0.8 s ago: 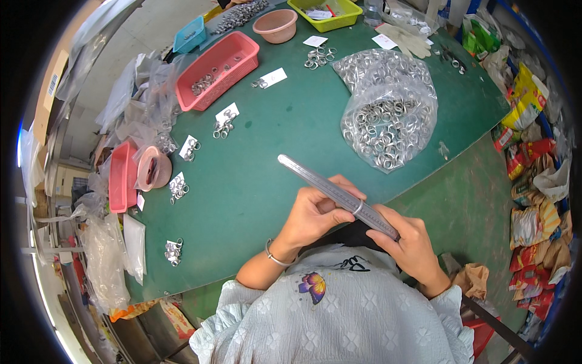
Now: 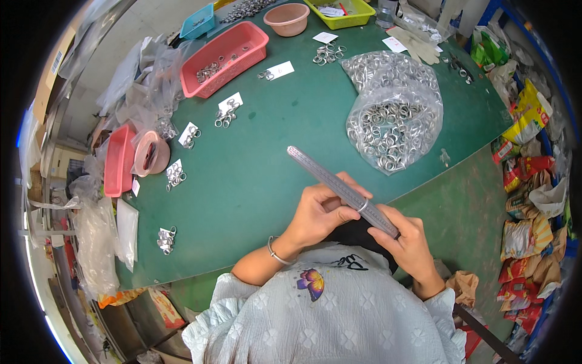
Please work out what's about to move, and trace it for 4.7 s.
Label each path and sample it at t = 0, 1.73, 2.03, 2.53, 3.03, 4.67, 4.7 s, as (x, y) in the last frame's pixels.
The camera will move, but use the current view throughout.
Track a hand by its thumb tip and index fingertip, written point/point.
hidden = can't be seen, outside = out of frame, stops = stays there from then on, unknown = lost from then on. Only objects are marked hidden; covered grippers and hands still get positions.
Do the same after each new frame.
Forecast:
silver ring: (363, 206) (356, 209) (355, 209) (353, 206) (349, 203) (278, 180) (281, 183)
left hand: (361, 217)/(366, 197) (359, 225)/(361, 201) (359, 224)/(361, 201) (353, 217)/(358, 199) (347, 209)/(351, 196) (283, 191)/(291, 174) (287, 194)/(293, 176)

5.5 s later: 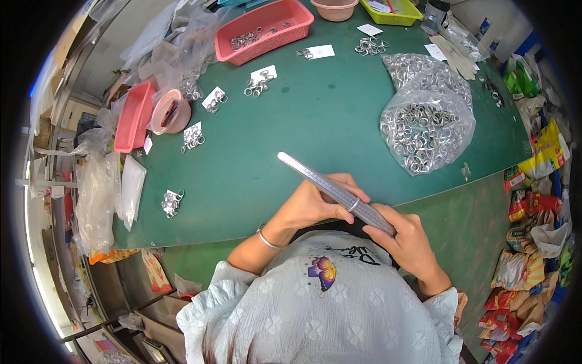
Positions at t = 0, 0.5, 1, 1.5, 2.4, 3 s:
gray metal ring sizing stick: (338, 194) (347, 185) (365, 169) (362, 173) (453, 176) (417, 174)
silver ring: (354, 205) (326, 171) (276, 140) (250, 121) hidden hidden
left hand: (356, 224)/(362, 200) (334, 184)/(342, 174) (257, 135)/(281, 135) (259, 119)/(254, 116) (408, 124)/(409, 123) (403, 118)/(407, 117)
right hand: (366, 230)/(370, 210) (372, 222)/(378, 203) (384, 207)/(374, 211) (377, 204)/(371, 206) (441, 205)/(433, 201) (415, 211)/(416, 201)

